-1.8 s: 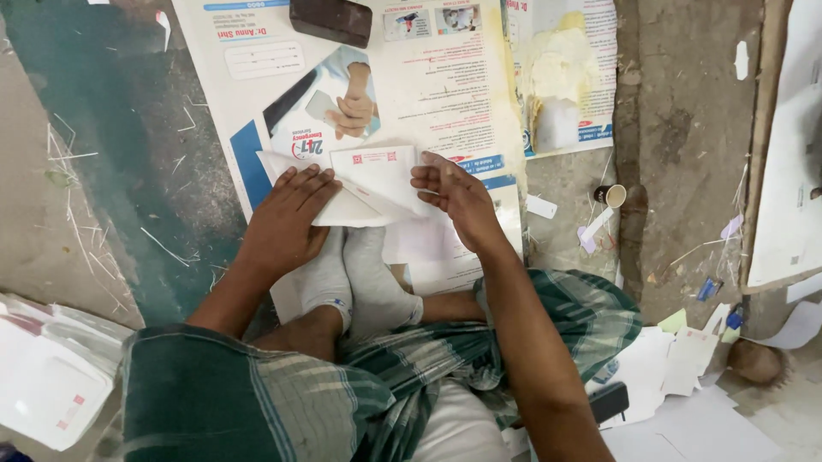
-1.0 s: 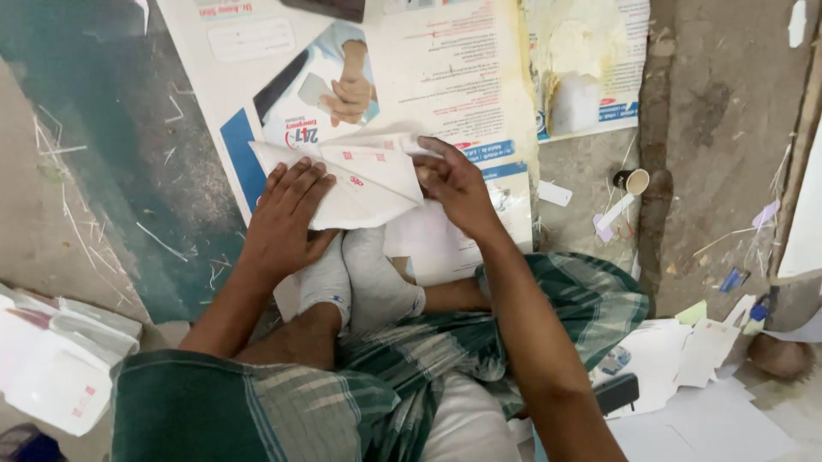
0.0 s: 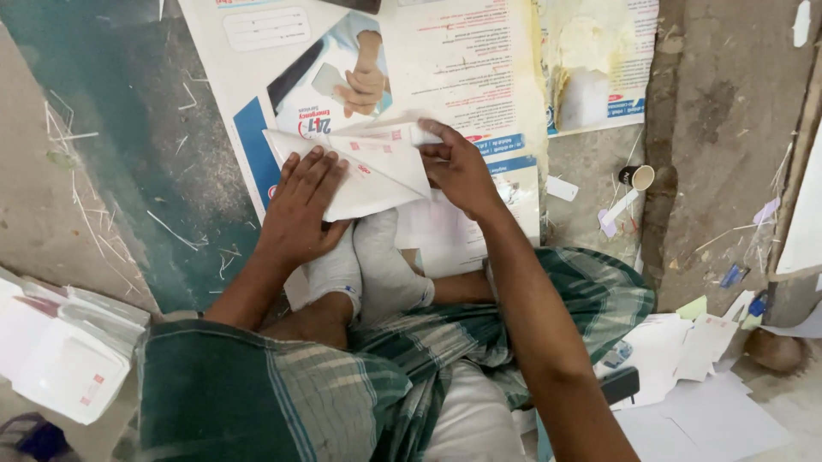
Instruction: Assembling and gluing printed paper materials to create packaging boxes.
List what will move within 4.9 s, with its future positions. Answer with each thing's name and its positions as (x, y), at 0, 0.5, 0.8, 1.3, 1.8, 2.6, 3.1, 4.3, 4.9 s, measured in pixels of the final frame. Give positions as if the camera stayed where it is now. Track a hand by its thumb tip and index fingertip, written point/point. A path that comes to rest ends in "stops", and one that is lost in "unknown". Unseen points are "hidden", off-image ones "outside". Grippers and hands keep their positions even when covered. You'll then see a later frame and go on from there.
left hand: (350, 217)/(342, 162) (350, 221)/(348, 168) (349, 218)/(346, 166) (348, 218)/(337, 164) (348, 219)/(344, 165) (365, 198)/(361, 149) (342, 204)/(343, 157) (343, 201)/(328, 155) (347, 201)/(340, 155)
right hand: (420, 160)/(421, 126) (424, 166)/(429, 152) (430, 154)/(429, 139) (415, 162)/(410, 133) (420, 161)/(421, 150) (442, 136)/(425, 126) (405, 166)/(414, 148) (398, 161)/(401, 137) (415, 162)/(410, 149)

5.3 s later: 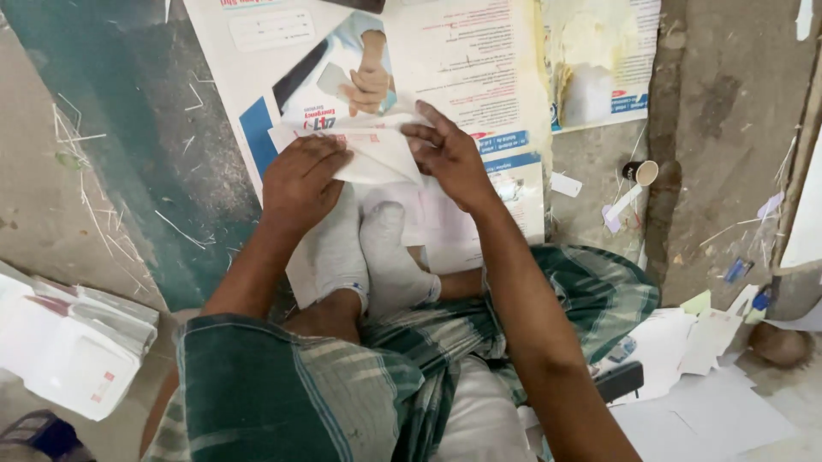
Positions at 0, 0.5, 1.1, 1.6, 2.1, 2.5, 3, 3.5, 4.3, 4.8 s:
stack of printed paper envelopes: (372, 159) (376, 148) (357, 148) (363, 139) (375, 149) (374, 141) (370, 148) (372, 141) (352, 146) (366, 148)
left hand: (334, 174)/(346, 153) (325, 168)/(341, 144) (293, 157)/(298, 149) (322, 146)/(321, 128) (331, 157)/(338, 136) (339, 152)/(338, 137) (337, 161)/(339, 140) (334, 165)/(337, 139) (328, 166)/(325, 141) (325, 168)/(323, 146)
right hand: (415, 144)/(417, 108) (417, 160)/(419, 152) (403, 161)/(404, 137) (398, 147)/(397, 129) (409, 150)/(413, 122) (410, 152)/(410, 141) (399, 144)/(399, 119) (408, 150)/(414, 140) (391, 152)/(385, 130) (408, 149)/(408, 124)

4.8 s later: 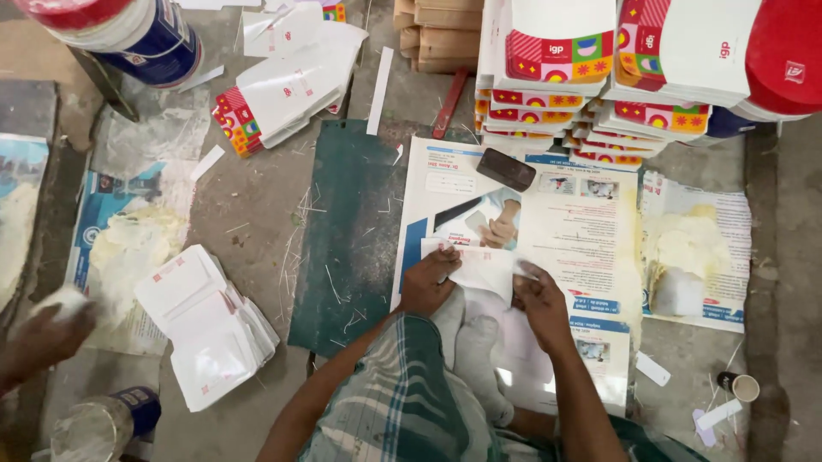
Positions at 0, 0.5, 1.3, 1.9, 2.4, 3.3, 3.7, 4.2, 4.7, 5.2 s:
right hand: (517, 283)/(520, 266) (503, 284)/(502, 271) (511, 284)/(511, 272) (520, 286)/(525, 275) (501, 284)/(506, 263) (504, 287)/(507, 273) (501, 283)/(506, 263) (500, 288)/(504, 275) (501, 282)/(504, 263) (494, 287)/(497, 277)

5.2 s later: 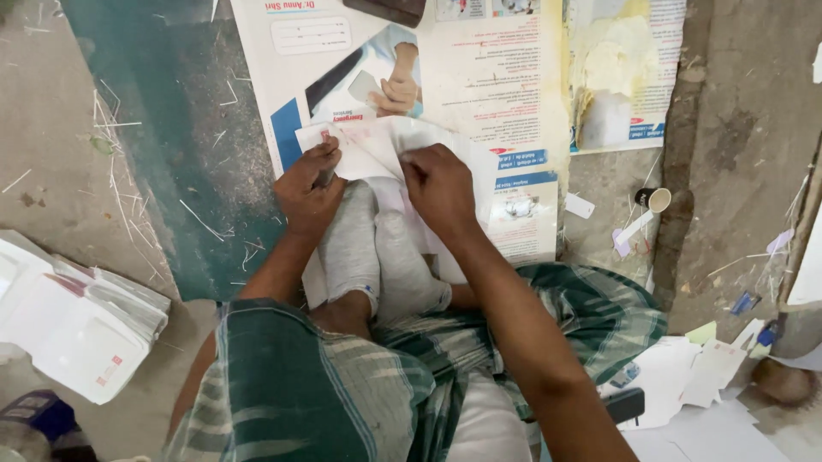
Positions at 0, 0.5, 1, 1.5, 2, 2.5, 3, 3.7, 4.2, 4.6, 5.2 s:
stack of printed paper envelopes: (379, 154) (381, 150) (377, 156) (383, 152) (376, 155) (376, 153) (372, 154) (366, 145) (361, 150) (417, 167) (438, 193)
left hand: (344, 163)/(335, 152) (344, 164)/(334, 154) (341, 169)/(333, 154) (340, 173)/(333, 156) (337, 173)/(332, 157) (336, 169)/(330, 159) (338, 166)/(329, 160) (335, 167)/(326, 160) (342, 166)/(316, 138) (400, 171)/(385, 103) (432, 175)/(428, 70)
right hand: (399, 164)/(402, 150) (406, 154)/(405, 126) (396, 161)/(398, 150) (402, 161)/(403, 136) (399, 160)/(396, 146) (395, 163)/(398, 137) (389, 157)/(391, 136) (388, 153)/(390, 130) (380, 155)/(383, 129) (423, 142)/(446, 87) (470, 201)/(492, 197)

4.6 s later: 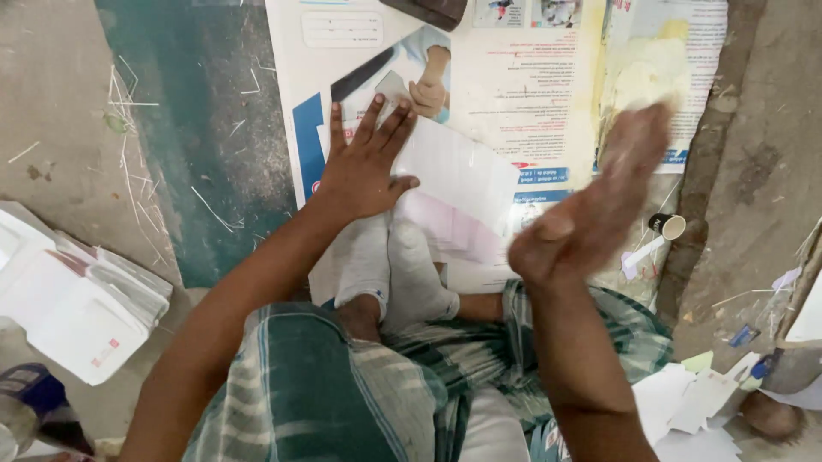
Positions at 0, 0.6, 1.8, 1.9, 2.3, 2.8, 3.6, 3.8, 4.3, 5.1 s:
stack of printed paper envelopes: (437, 177) (455, 205) (421, 166) (424, 138) (432, 116) (402, 171) (402, 183) (405, 188) (419, 165) (386, 193)
left hand: (418, 180)/(411, 109) (450, 187)/(460, 81) (387, 171)/(395, 135) (376, 155)/(370, 113) (337, 151)/(342, 115) (291, 171)/(333, 114) (311, 122)/(364, 90) (325, 222)/(344, 163) (322, 172)/(362, 114) (317, 138)/(380, 146)
right hand: (450, 157)/(479, 104) (485, 215)/(508, 212) (448, 209)/(455, 153) (490, 176)/(507, 124) (501, 176)/(521, 117) (506, 183)/(467, 143) (328, 255)/(338, 169) (310, 266)/(323, 189) (517, 184)/(522, 147) (363, 218)/(354, 150)

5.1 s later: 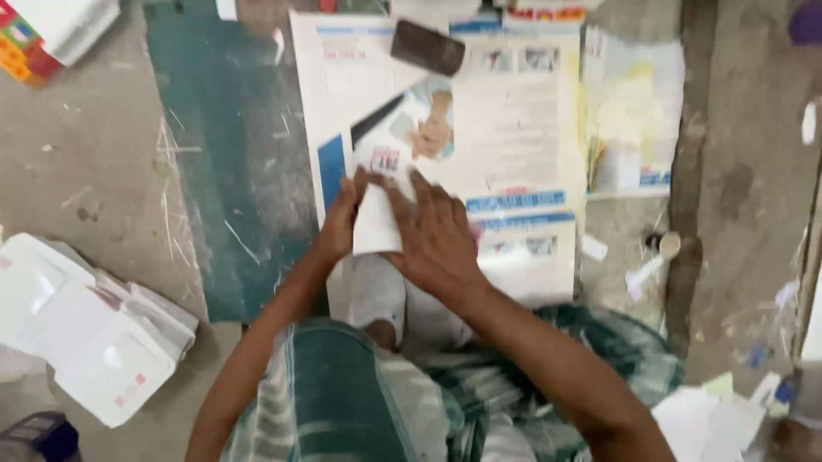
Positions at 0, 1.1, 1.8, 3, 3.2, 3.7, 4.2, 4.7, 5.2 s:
stack of printed paper envelopes: (401, 216) (407, 149) (412, 144) (406, 204) (408, 205) (409, 219) (434, 219) (436, 206) (386, 172)
left hand: (342, 170)/(394, 178) (401, 151)/(380, 136) (404, 166)/(402, 151) (334, 197)/(378, 156) (334, 188)/(382, 158) (373, 213)/(385, 144) (435, 230)/(427, 182) (426, 207)/(429, 177) (357, 230)/(369, 208)
right hand: (381, 237)/(375, 177) (434, 156)/(451, 116) (453, 178)/(445, 167) (485, 172)/(435, 158) (496, 160)/(436, 165) (479, 173)/(428, 182) (438, 257)/(460, 216) (454, 240)/(446, 231) (544, 159)/(548, 149)

